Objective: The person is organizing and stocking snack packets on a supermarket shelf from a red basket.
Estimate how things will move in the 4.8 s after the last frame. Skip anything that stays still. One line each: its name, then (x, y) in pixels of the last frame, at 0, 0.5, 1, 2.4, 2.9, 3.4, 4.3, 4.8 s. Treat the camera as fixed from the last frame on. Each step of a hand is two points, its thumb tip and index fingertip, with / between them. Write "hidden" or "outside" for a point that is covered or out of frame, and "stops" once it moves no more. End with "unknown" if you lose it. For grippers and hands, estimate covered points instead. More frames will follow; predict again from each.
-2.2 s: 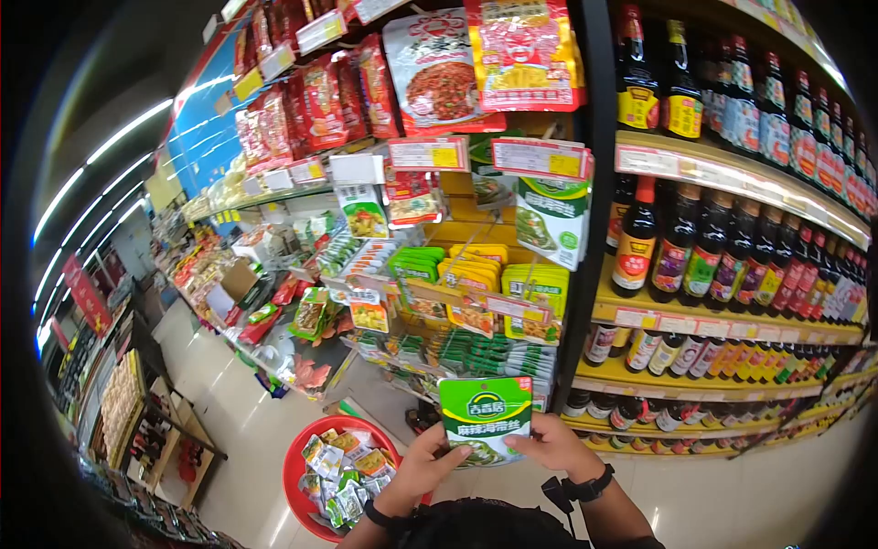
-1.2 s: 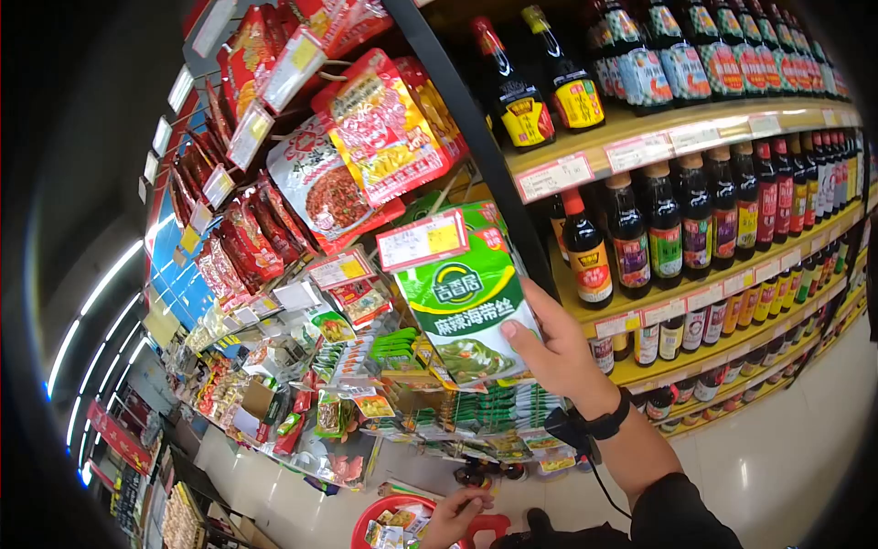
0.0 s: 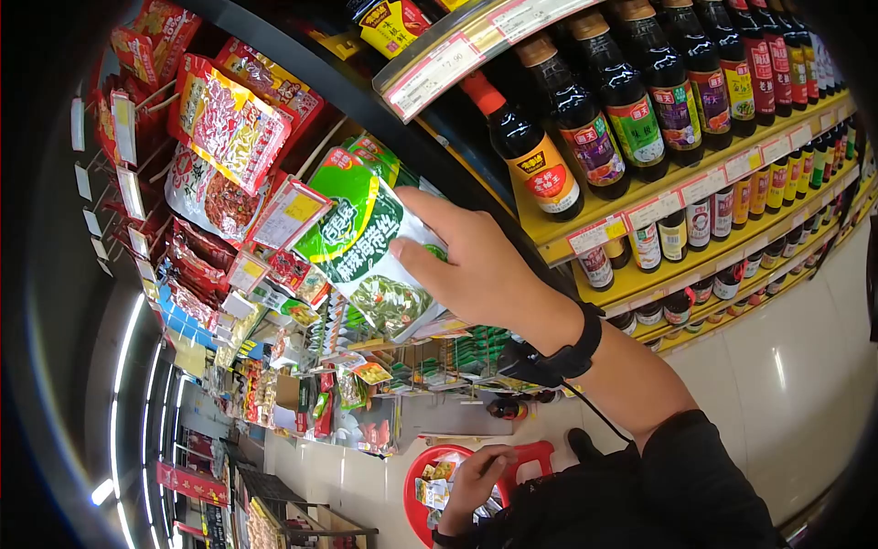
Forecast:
green and white kelp snack packet: (368, 250) (380, 243) (378, 263) (386, 234) (387, 219) stops
left hand: (503, 460)/(510, 452) (500, 461)/(507, 452) (341, 368)/(344, 350) (332, 316)/(322, 283) (374, 358)/(367, 330) (399, 436)/(394, 421) (420, 473)/(421, 467) (423, 483)/(425, 479)
right hand: (403, 250)/(397, 204) (410, 246)/(414, 202) (408, 268)/(399, 221) (401, 234)/(397, 199) (407, 224)/(413, 207) (398, 226)/(402, 203) (510, 269)/(506, 242) (392, 279)/(381, 224)

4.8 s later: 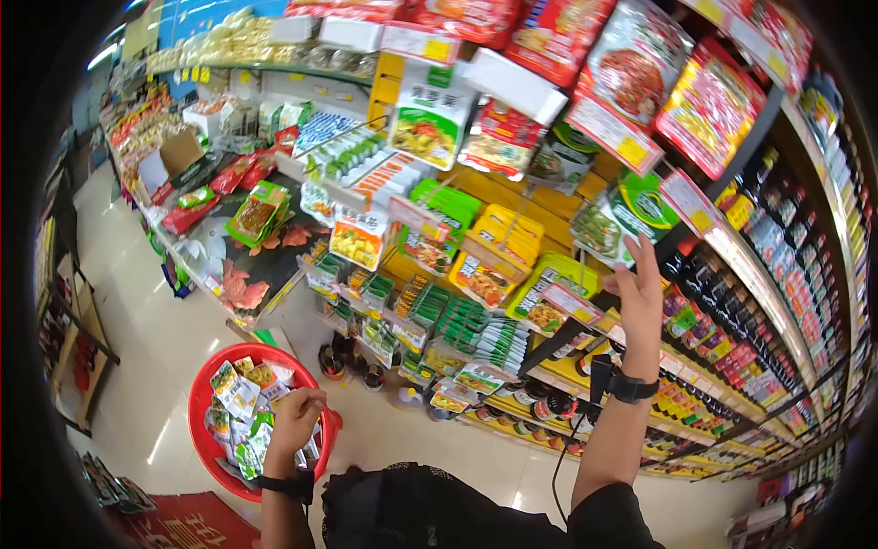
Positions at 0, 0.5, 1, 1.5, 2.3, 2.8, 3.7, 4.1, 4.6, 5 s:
green and white kelp snack packet: hidden (253, 454) (252, 453) (232, 456) (296, 390) (425, 377) (619, 256) (642, 255) (639, 252) (625, 237)
left hand: (321, 404)/(325, 399) (286, 468)/(288, 469) (263, 464)/(263, 461) (228, 462)/(230, 458) (275, 408)/(277, 397) (355, 394)/(366, 389) (327, 399)/(336, 399) (331, 401)/(340, 400) (326, 405)/(335, 405) (328, 407)/(336, 407)
right hand: (624, 267)/(644, 237) (610, 312)/(627, 279) (570, 336)/(590, 294) (514, 332)/(527, 288) (381, 380)/(387, 330) (439, 387)/(453, 351) (637, 262)/(706, 213) (662, 257)/(724, 218) (658, 249)/(701, 224) (649, 229)/(666, 208)

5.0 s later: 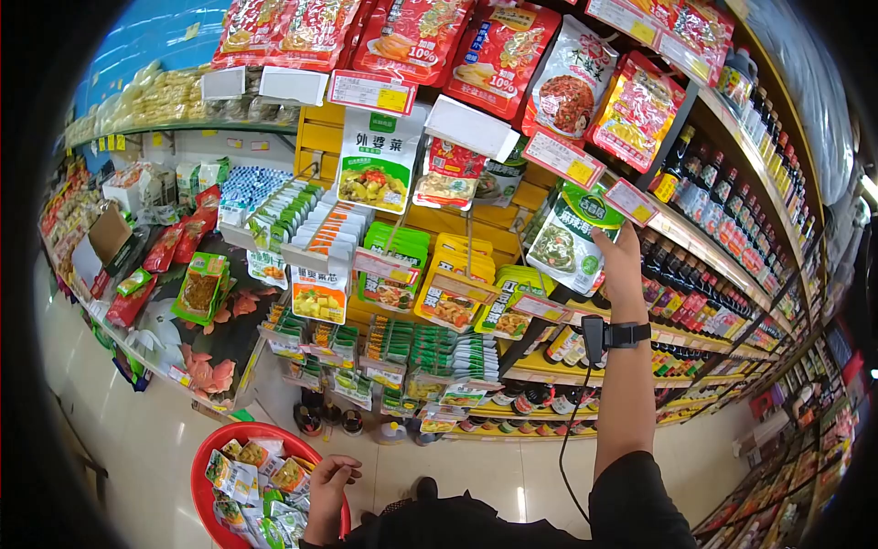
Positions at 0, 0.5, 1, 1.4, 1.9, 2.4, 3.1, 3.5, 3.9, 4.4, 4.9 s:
green and white kelp snack packet: hidden hidden hidden hidden hidden (283, 529) (268, 522) (206, 528) (234, 462) (369, 435) (473, 353)
left hand: (346, 468)/(354, 465) (345, 473)/(351, 471) (349, 475)/(356, 472) (310, 485)/(314, 481) (288, 526)/(287, 527) (293, 539)/(282, 541) (275, 531)/(272, 525) (213, 539)/(209, 537) (232, 487)/(229, 483) (325, 471)/(330, 464) (260, 456)/(264, 457)
right hand: (596, 229)/(606, 206) (596, 232)/(601, 218) (590, 260)/(588, 261) (594, 288)/(591, 283) (607, 315)/(603, 307) (602, 303)/(596, 290) (579, 309)/(572, 295) (565, 322)/(557, 309) (420, 388)/(413, 363) (386, 436)/(384, 429) (503, 353)/(504, 328)

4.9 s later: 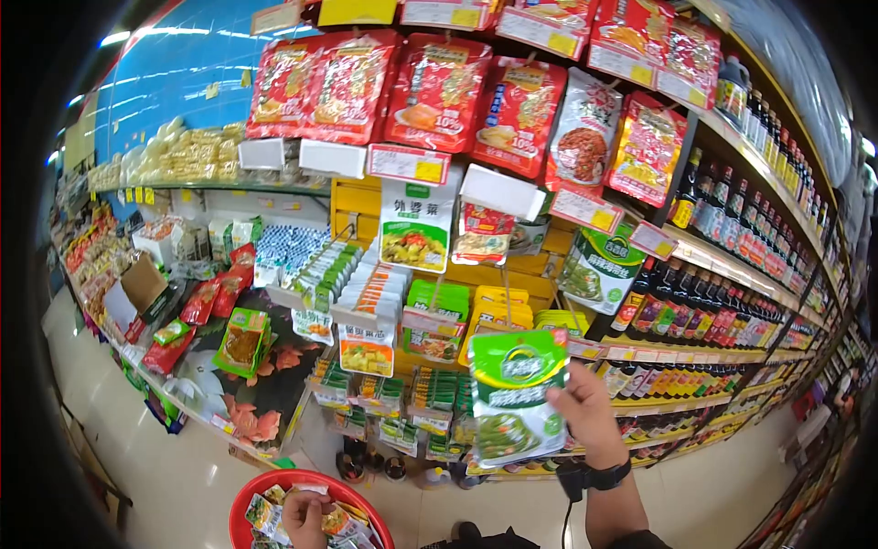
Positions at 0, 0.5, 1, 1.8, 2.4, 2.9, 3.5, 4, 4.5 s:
green and white kelp snack packet: (519, 395) (602, 329) (621, 297) (624, 294) (622, 287) (604, 279) (591, 269) (581, 269) (581, 269)
left hand: (314, 499)/(317, 499) (341, 490)/(346, 488) (395, 482)/(396, 478) (467, 472)/(464, 467) (501, 456)/(494, 453) (460, 455)/(459, 450) (458, 453)/(456, 447) (447, 468)/(444, 464) (412, 548)/outside
right hand: (546, 392)/(545, 370) (630, 322)/(645, 275) (651, 295)/(654, 261) (663, 299)/(667, 267) (663, 291)/(664, 262) (649, 277)/(650, 252) (628, 281)/(634, 250) (622, 296)/(626, 270) (621, 308)/(621, 296)

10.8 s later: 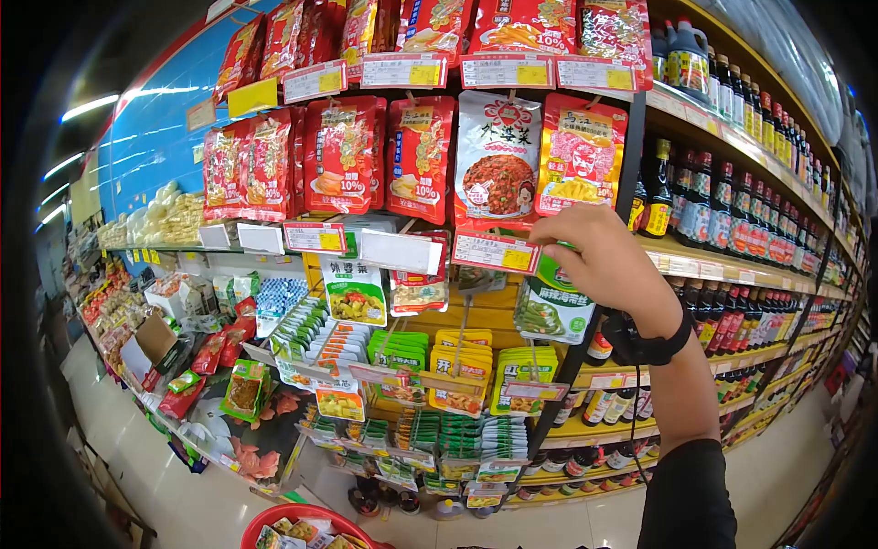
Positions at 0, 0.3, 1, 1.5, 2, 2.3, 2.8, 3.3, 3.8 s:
green and white kelp snack packet: hidden hidden outside outside outside outside outside outside (412, 469)

